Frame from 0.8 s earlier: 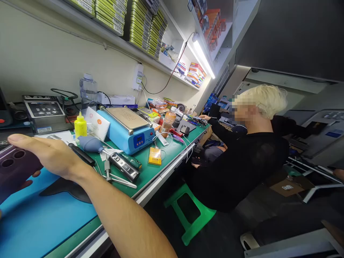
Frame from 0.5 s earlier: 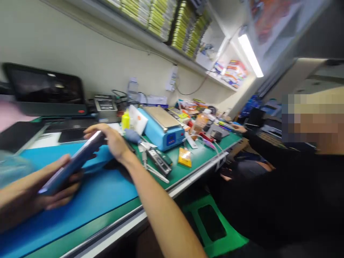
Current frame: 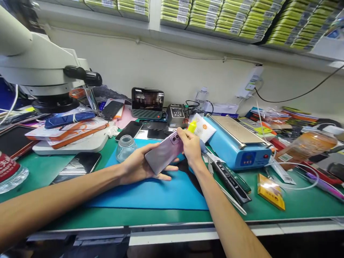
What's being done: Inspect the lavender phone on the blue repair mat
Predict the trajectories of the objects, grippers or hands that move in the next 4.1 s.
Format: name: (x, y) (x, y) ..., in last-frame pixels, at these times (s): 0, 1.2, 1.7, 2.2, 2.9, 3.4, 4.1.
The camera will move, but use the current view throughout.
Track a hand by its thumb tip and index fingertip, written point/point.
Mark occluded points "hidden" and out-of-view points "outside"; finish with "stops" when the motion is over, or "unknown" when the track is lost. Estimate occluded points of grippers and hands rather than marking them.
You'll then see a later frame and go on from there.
lavender smartphone: (164, 153) (162, 163) (160, 163) (165, 159) (163, 151) (164, 146) (161, 154)
right hand: (178, 127)/(175, 137) (175, 133)/(171, 138) (170, 135)/(169, 140) (174, 134)/(169, 135) (171, 135)/(168, 129) (168, 133)/(167, 124) (169, 133)/(168, 131)

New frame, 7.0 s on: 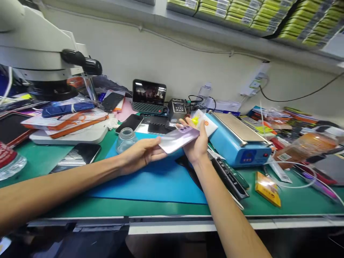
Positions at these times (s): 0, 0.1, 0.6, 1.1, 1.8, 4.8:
lavender smartphone: (178, 140) (179, 140) (184, 145) (184, 145) (180, 145) (172, 131)
left hand: (162, 139)/(171, 139) (162, 139)/(171, 139) (166, 148)/(177, 160) (165, 150)/(178, 162) (157, 144)/(177, 158) (147, 121)/(155, 150)
right hand: (204, 119)/(187, 117) (206, 119)/(187, 117) (203, 118)/(184, 126) (195, 117)/(178, 127) (177, 128)/(164, 131) (185, 123)/(183, 120)

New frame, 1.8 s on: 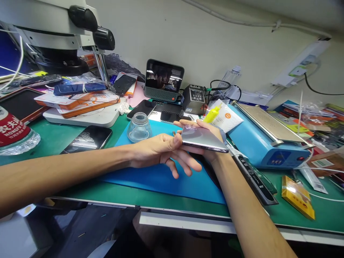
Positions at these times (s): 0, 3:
lavender smartphone: (203, 138) (191, 121)
left hand: (182, 134)/(204, 153) (167, 106)/(174, 141)
right hand: (196, 119)/(181, 121) (209, 112)/(206, 109)

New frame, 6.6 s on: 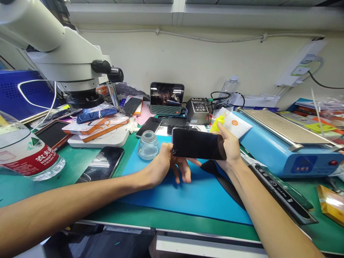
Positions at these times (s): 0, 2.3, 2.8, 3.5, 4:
lavender smartphone: (198, 144) (190, 156) (190, 152) (185, 150) (184, 151)
left hand: (175, 143)/(194, 168) (195, 149)/(198, 144) (190, 144)/(201, 150) (182, 137)/(205, 140) (181, 138)/(207, 147)

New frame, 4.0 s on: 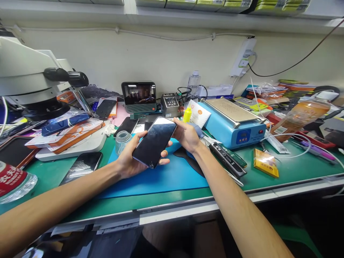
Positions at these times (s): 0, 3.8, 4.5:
lavender smartphone: (155, 142) (174, 139) (175, 151)
left hand: (150, 131)/(170, 135) (169, 160)/(161, 164) (157, 143)/(162, 144)
right hand: (173, 117)/(167, 123) (186, 105)/(184, 120) unknown

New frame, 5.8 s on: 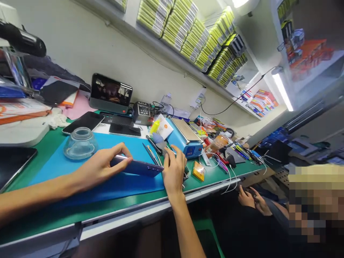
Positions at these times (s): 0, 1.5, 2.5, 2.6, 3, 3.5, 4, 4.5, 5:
left hand: (132, 161)/(128, 161) (137, 164)/(142, 164) (138, 166)/(146, 165) (137, 167)/(146, 165) (137, 165)/(147, 164) (134, 165)/(147, 166) (135, 166)/(146, 168) (136, 168)/(146, 169) (137, 173)/(146, 167)
right hand: (168, 155)/(165, 148) (159, 167)/(149, 168) (158, 168)/(150, 168) (158, 169)/(150, 168) (157, 166)/(152, 166) (157, 167)/(153, 167) (160, 169)/(153, 168) (154, 168)/(153, 167) (152, 170)/(152, 168)

